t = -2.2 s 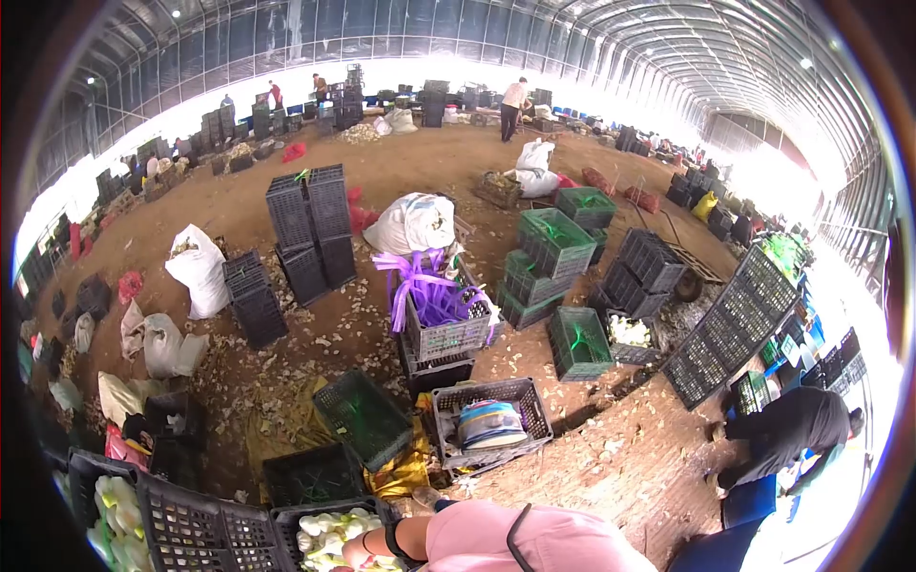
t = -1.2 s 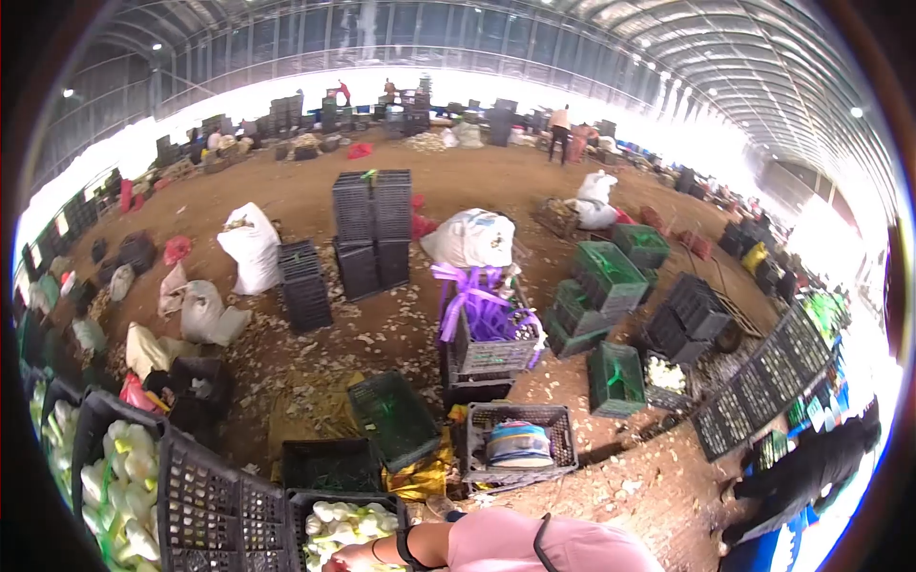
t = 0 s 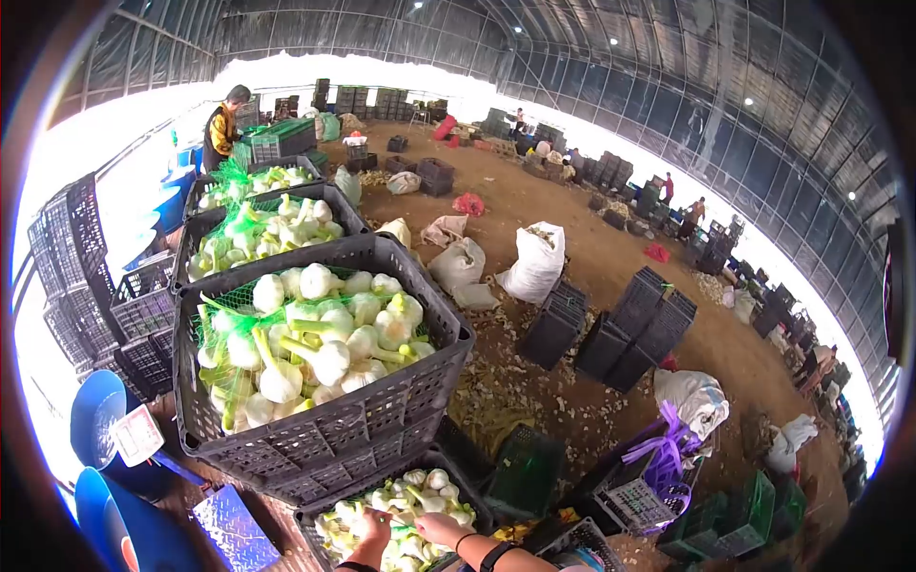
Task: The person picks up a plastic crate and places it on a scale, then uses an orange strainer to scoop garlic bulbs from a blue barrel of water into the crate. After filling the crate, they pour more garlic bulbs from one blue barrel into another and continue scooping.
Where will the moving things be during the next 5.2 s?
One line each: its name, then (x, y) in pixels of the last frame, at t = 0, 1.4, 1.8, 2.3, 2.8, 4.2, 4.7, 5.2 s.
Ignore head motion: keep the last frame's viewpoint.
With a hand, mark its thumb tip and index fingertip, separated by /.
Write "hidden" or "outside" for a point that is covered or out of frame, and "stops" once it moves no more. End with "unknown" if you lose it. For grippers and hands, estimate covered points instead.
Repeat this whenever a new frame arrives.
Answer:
plastic crate with green net liner: (525, 472) (525, 472) (523, 475) (568, 432) (612, 427) hidden hidden hidden
left hand: (391, 516)/(388, 516) (476, 467)/(475, 465) (492, 464)/(483, 467) (479, 467)/(478, 466) (569, 505)/(566, 490) unknown
right hand: (415, 528)/(418, 526) (509, 512)/(508, 516) (503, 503)/(500, 505) (561, 476)/(560, 475) (639, 535)/(645, 517) unknown

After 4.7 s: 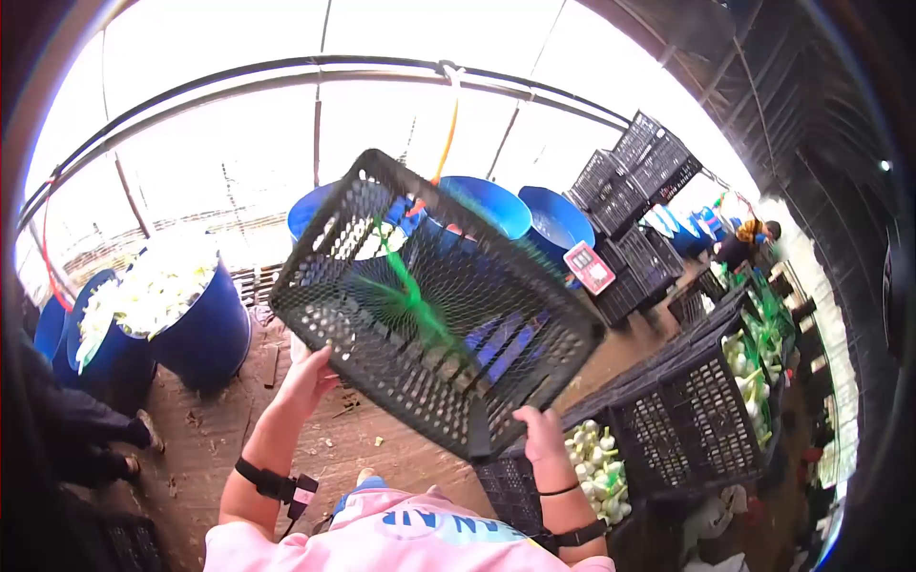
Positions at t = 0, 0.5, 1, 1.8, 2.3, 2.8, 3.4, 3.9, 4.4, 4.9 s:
plastic crate with green net liner: (434, 305) (471, 349) (519, 306) (508, 325) (511, 273) stops
orange strainer: hidden (465, 231) (465, 231) (465, 231) (458, 240) (472, 240) (504, 238) (495, 246) (470, 241) (436, 253)
left hand: (329, 349)/(335, 340) (351, 342)/(352, 345) (386, 337)/(385, 337) (480, 213)/(480, 212) (446, 231)/(446, 220) (467, 239)/(466, 244) (438, 242)/(436, 237) (426, 250)/(420, 246) stops
right hand: (519, 410)/(516, 404) (512, 416)/(512, 417) (540, 329)/(539, 333) (538, 332)/(549, 335) (515, 230)/(530, 231) (478, 234)/(476, 243) (499, 240)/(513, 234) (490, 252)/(492, 253) (466, 246)/(469, 245) (438, 259)/(442, 255)

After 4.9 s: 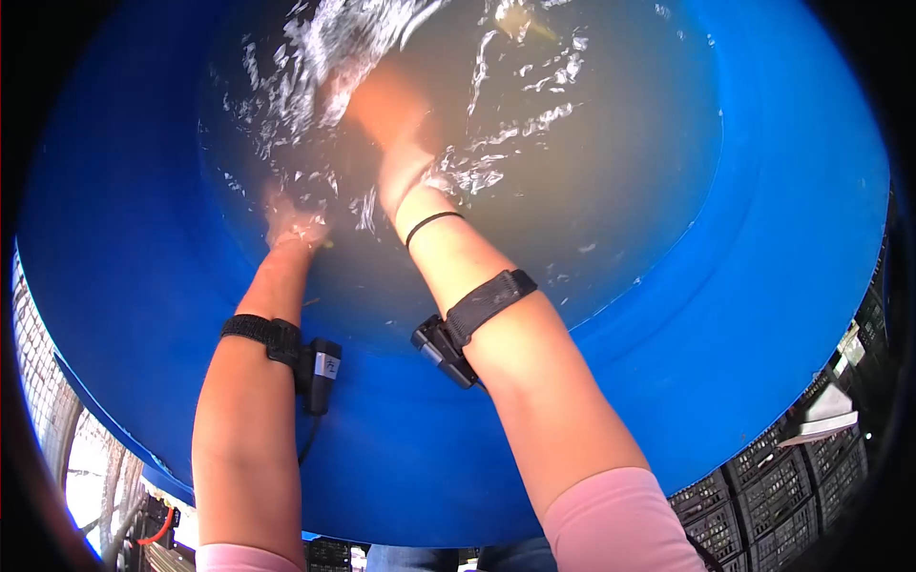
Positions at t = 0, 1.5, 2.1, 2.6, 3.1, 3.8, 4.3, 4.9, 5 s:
orange strainer: (384, 100) (714, 508) (758, 436) (632, 70) (585, 126) (439, 217) (343, 290) (759, 209) (795, 173)
handful of garlic bulbs: hidden (516, 296) (624, 376) stops
pair of garlic bulbs: hidden hidden hidden hidden hidden hidden (360, 296) outside outside
left hand: (327, 204)/(297, 176) outside (596, 552)/(615, 545) (373, 237)/(350, 171) (407, 248)/(387, 210) (399, 294)/(401, 263) (378, 342)/(355, 248) outside outside
right hand: (400, 149)/(407, 117) outside/(769, 534) (720, 530)/(776, 524) (691, 168)/(700, 77) (587, 190)/(605, 162) (462, 264)/(464, 250) (425, 366)/(447, 262) (736, 440)/(831, 328) (771, 394)/(852, 289)

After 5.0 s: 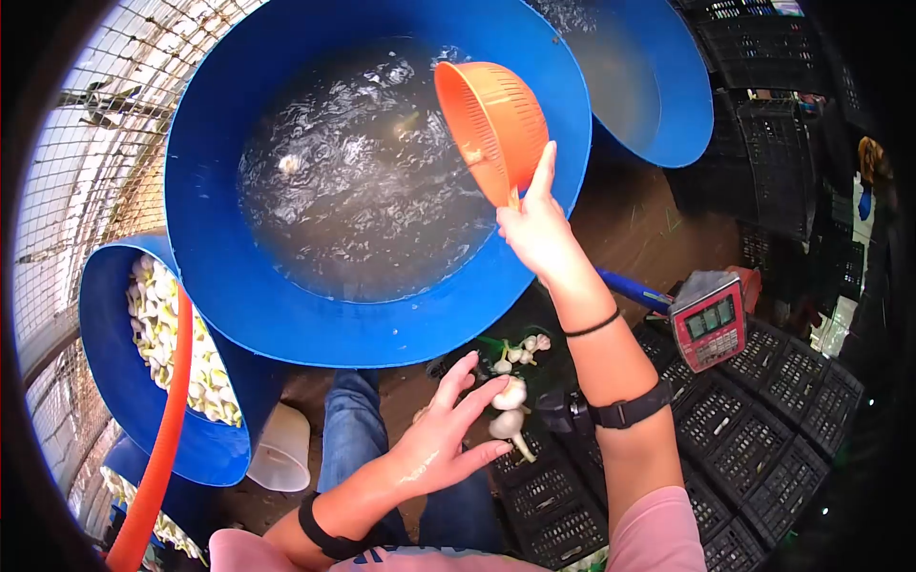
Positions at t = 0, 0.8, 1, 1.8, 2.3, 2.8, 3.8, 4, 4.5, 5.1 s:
orange strainer: (492, 132) (405, 148) (384, 163) (294, 187) (348, 143) (456, 163) (447, 112) (413, 98) (324, 124) (298, 174)
garlic bulb with stem: (289, 166) (289, 166) (289, 166) (241, 133) (284, 140) (386, 132) hidden hidden hidden hidden
left hand: (494, 436)/(494, 373) (302, 250)/(292, 224) (304, 259)/(295, 233) (251, 220)/(241, 188) (266, 218)/(254, 188) (195, 181)/(178, 158) (191, 211)/(165, 188) stops
right hand: (498, 212)/(552, 156) (425, 175)/(426, 139) (403, 191)/(408, 163) (328, 216)/(347, 182) (350, 195)/(390, 163) (431, 206)/(478, 204) (409, 135)/(409, 141) (383, 119)/(389, 119) (341, 146)/(346, 130) (305, 212)/(309, 211)

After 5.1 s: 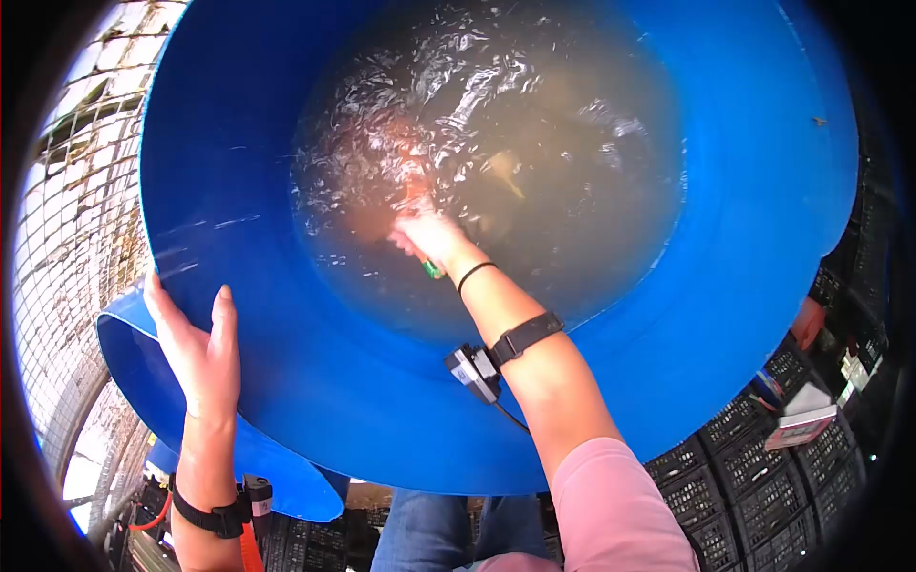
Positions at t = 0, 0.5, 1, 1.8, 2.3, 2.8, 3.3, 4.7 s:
orange strainer: (379, 164) (305, 231) (556, 387) (660, 393) (651, 378) (634, 328) (644, 293) (677, 274)
garlic bulb with stem: hidden (285, 283) (536, 336) (609, 482) (593, 509) (585, 482) (547, 409) (666, 260)
cluster of garlic bulbs: hidden (318, 190) (527, 292) (570, 281) (557, 270) (543, 236) (555, 218) (604, 157)
left hand: (215, 290)/(160, 259) (204, 287)/(143, 257) (581, 385)/(585, 314) (613, 486)/(631, 442) (587, 509)/(603, 488) (584, 474)/(597, 443) (554, 399)/(538, 331) (700, 283)/(671, 175)
right hand: (395, 225)/(398, 218) (391, 326)/(403, 227) (563, 480)/(603, 395) (616, 488)/(645, 426) (614, 475)/(632, 427) (601, 452)/(633, 376) (615, 414)/(634, 361) (606, 394)/(691, 323)

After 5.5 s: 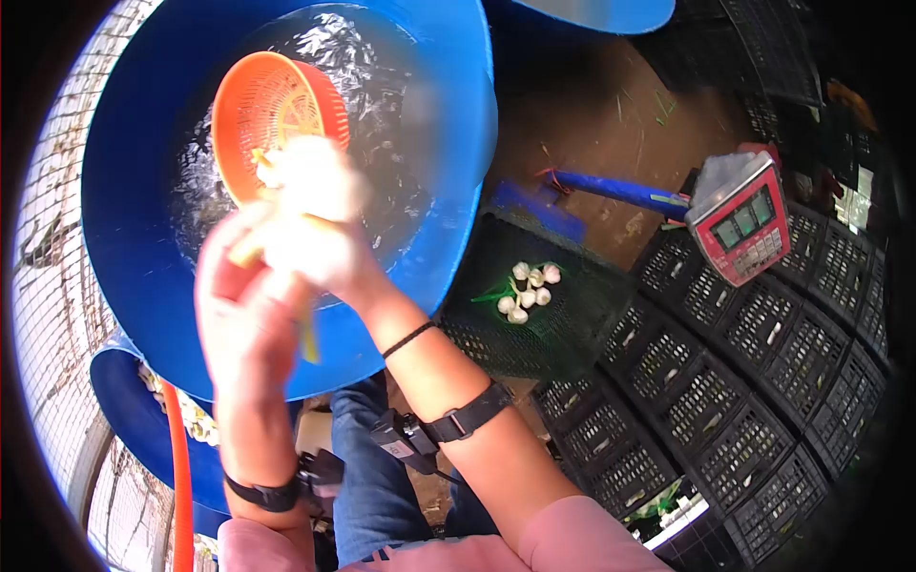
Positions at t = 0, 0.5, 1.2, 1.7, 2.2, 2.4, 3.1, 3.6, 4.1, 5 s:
orange strainer: (279, 129) (256, 144) (304, 68) (406, 105) (354, 170) (300, 202) (183, 205) (173, 282) (298, 221) (372, 74)
cluster of garlic bulbs: (308, 186) (498, 320) hidden hidden hidden hidden hidden hidden hidden hidden
garlic bulb with stem: hidden (253, 162) (183, 383) (177, 381) (182, 380) (180, 379) (179, 387) (184, 341) (272, 396) hidden
large garlic bulb: hidden hidden (204, 232) (204, 232) (204, 232) (204, 232) (177, 219) (157, 293) (334, 364) hidden
left hand: (295, 285)/(278, 206) (268, 167)/(258, 151) (182, 352)/(173, 333) (188, 363)/(180, 350) (195, 361)/(186, 350) (195, 364)/(186, 352) (184, 358)/(175, 348) (188, 320)/(151, 292) (316, 393)/(335, 369) (187, 365)/(183, 354)
right hand: (292, 224)/(347, 164) (294, 244)/(345, 157) (347, 101)/(340, 50) (414, 142)/(420, 132) (340, 219)/(358, 215) (289, 207)/(292, 187) (206, 231)/(226, 184) (235, 338)/(235, 240) (306, 299)/(364, 265) (338, 112)/(390, 96)

